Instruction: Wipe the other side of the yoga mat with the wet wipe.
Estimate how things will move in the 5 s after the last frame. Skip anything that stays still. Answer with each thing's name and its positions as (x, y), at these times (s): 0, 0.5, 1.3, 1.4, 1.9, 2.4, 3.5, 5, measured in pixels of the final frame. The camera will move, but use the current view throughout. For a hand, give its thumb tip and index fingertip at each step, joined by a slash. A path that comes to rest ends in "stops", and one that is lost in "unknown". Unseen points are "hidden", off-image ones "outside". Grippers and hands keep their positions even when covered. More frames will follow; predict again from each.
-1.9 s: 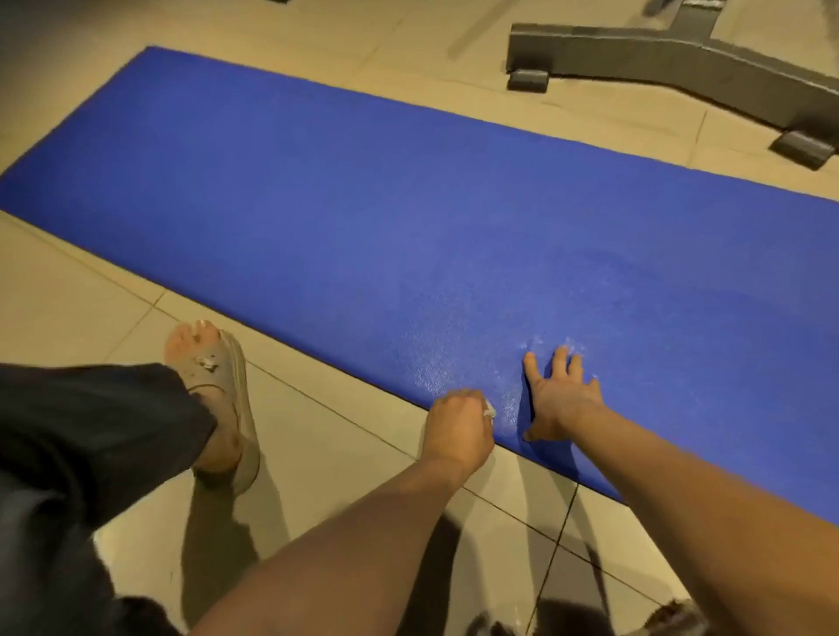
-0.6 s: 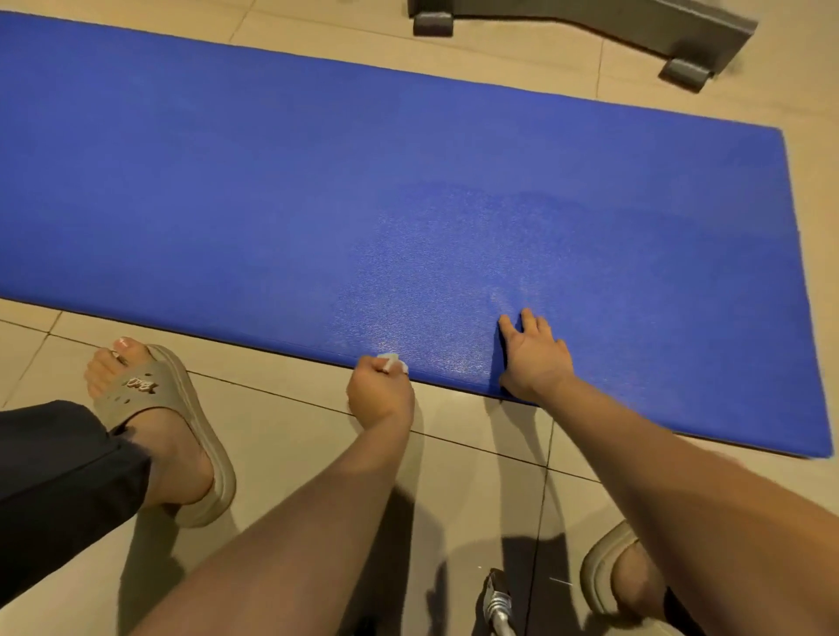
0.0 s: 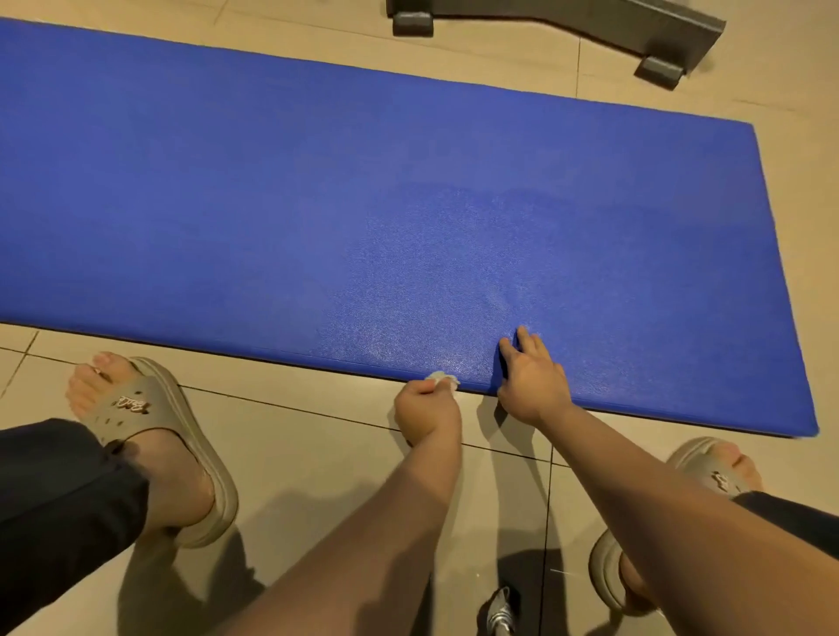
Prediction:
crumpled white wet wipe: (443, 380) (375, 364) (309, 343) (310, 345) (298, 347) (304, 345) (247, 348) (290, 327)
left hand: (447, 378)/(440, 382) (374, 356)/(369, 367) (312, 338)/(299, 349) (316, 340)/(299, 348) (255, 319)/(255, 319) (230, 341)/(205, 281) (206, 334)/(200, 278) (179, 321)/(200, 231)
right hand: (504, 383)/(506, 338) (467, 362)/(475, 340) (390, 353)/(402, 340) (347, 357)/(358, 346) (306, 348)/(305, 348) (304, 354)/(311, 349) (243, 338)/(254, 341) (296, 324)/(290, 328)

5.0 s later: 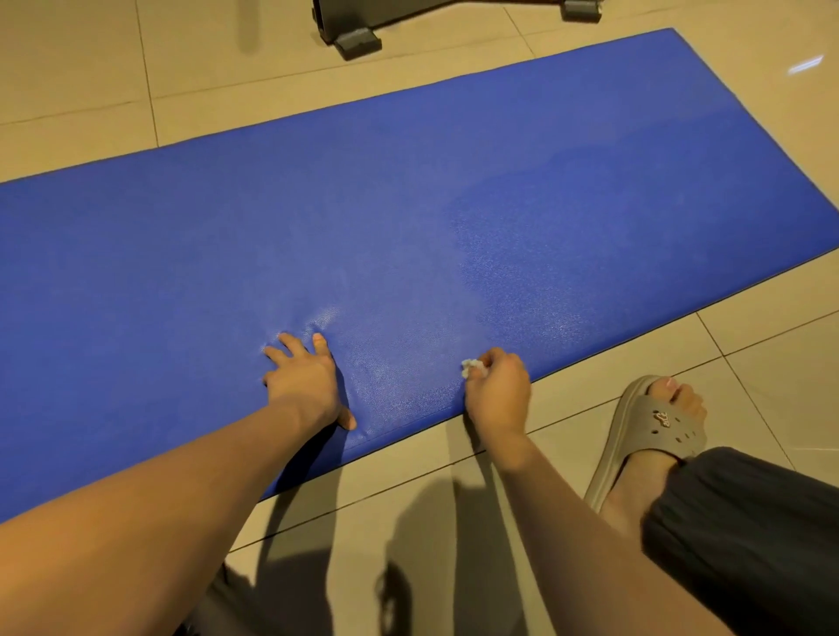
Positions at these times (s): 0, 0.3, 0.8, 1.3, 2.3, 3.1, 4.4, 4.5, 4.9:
crumpled white wet wipe: (472, 368) (412, 385) (403, 367) (491, 334) (365, 356) (384, 337) (367, 313) (377, 311) (435, 277)
left hand: (360, 426)/(314, 331) (361, 426)/(314, 330) (359, 424)/(312, 330) (360, 424)/(312, 330) (332, 396)/(313, 284) stops
right hand: (475, 363)/(475, 369) (420, 385)/(417, 385) (403, 365)/(408, 367) (496, 333)/(497, 334) (382, 358)/(372, 351) (397, 346)/(393, 342) (374, 320)/(374, 328) (388, 320)/(386, 324) (445, 281)/(445, 290)

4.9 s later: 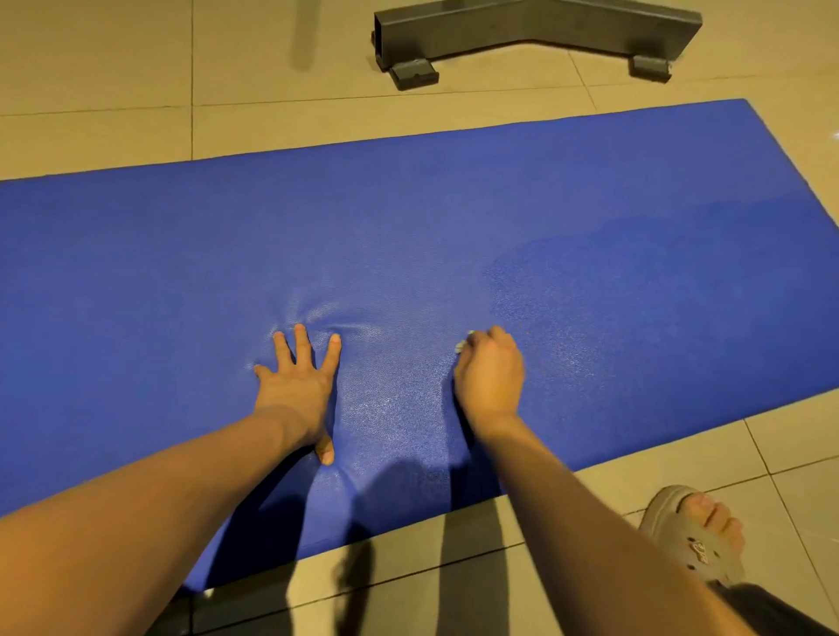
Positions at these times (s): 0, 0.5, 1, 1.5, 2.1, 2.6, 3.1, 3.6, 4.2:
crumpled white wet wipe: (464, 344) (494, 327) (398, 341) (404, 323) (456, 294) (500, 275) (437, 272) (379, 275) (430, 254)
right hand: (475, 351)/(473, 360) (509, 352)/(501, 349) (392, 381)/(403, 343) (366, 357)/(398, 320) (409, 325)/(458, 294) (457, 308)/(504, 280) (406, 319)/(441, 277) (354, 323)/(385, 280) (388, 289)/(433, 257)

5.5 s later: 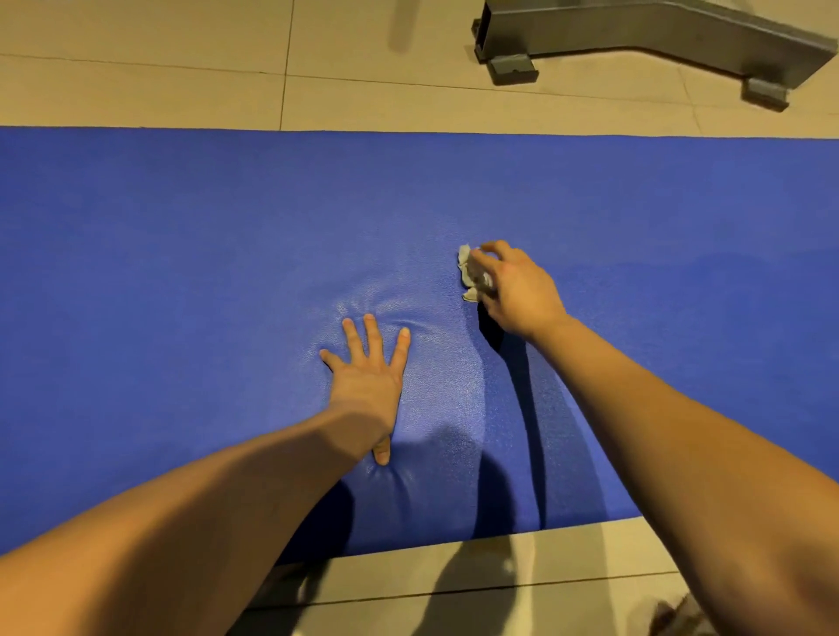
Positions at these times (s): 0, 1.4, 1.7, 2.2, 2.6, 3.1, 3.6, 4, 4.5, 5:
crumpled white wet wipe: (472, 273) (454, 270) (388, 277) (468, 298) (345, 316) (398, 316) (466, 323) (348, 348) (429, 344) (438, 359)
left hand: (385, 457)/(401, 324) (311, 399)/(281, 279) stops
right hand: (480, 291)/(475, 262) (461, 267)/(467, 283) (392, 274)/(400, 281) (475, 293)/(481, 294) (356, 325)/(356, 319) (407, 323)/(409, 321) (471, 332)/(473, 333) (366, 365)/(358, 361) (436, 353)/(434, 350) (442, 357)/(447, 362)

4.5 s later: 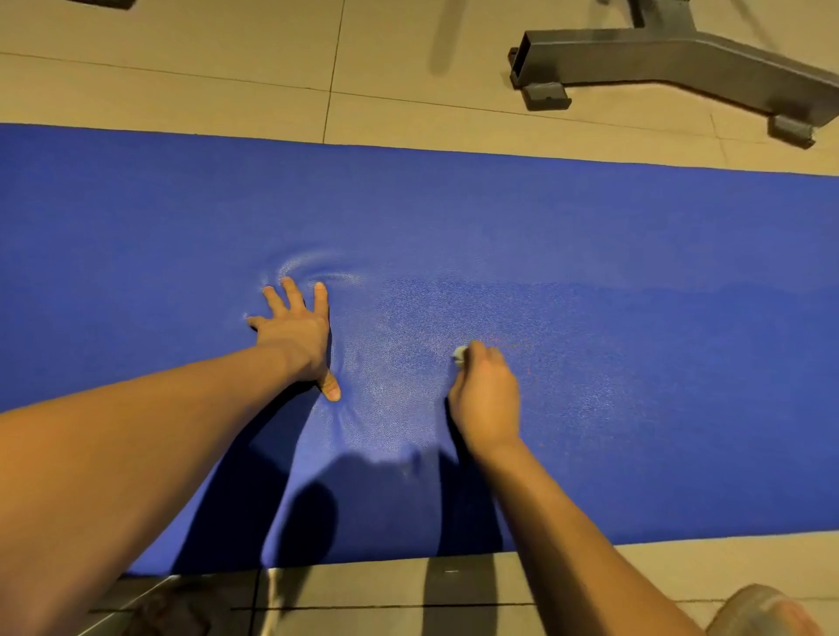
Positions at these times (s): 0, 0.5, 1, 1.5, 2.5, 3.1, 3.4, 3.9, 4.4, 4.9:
crumpled white wet wipe: (460, 355) (468, 371) (374, 393) (469, 384) (394, 423) (499, 428) (382, 454) (464, 444) (509, 459) (489, 473)
left hand: (343, 402)/(316, 282) (343, 402)/(317, 282) (343, 402)/(317, 281) (342, 402)/(317, 280) (336, 528)/(326, 402) stops
right hand: (467, 364)/(464, 362) (472, 369)/(477, 374) (382, 398)/(381, 396) (472, 390)/(470, 397) (406, 430)/(406, 429) (489, 463)/(497, 430) (368, 502)/(379, 461) (413, 469)/(445, 450) (449, 486)/(503, 458) (436, 520)/(486, 480)

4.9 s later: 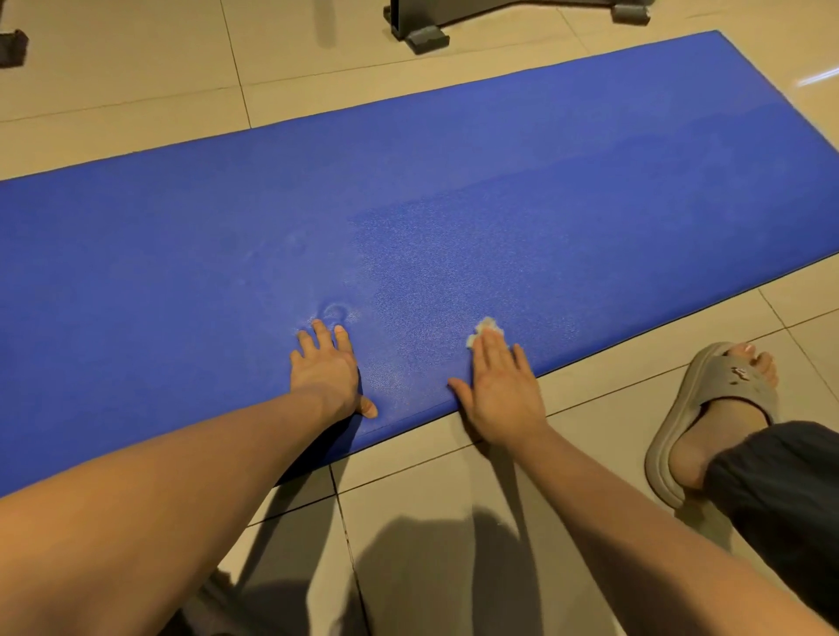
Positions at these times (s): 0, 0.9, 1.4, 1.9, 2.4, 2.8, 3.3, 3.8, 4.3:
crumpled white wet wipe: (484, 330) (449, 374) (495, 369) (503, 366) (503, 374) (417, 408) (362, 430) (431, 397) (373, 421)
left hand: (378, 411)/(334, 323) (381, 413)/(334, 323) (382, 413)/(335, 322) (381, 411)/(335, 321) (380, 413)/(334, 321) (381, 412)/(334, 321) (372, 413)/(339, 325) (302, 459)/(273, 369) (278, 490)/(279, 395)
right hand: (456, 378)/(484, 341) (400, 424)/(443, 375) (442, 401)/(490, 370) (458, 391)/(502, 368) (501, 369)/(503, 375) (423, 409)/(417, 407) (366, 435)/(359, 429) (432, 406)/(435, 396) (382, 433)/(379, 425)

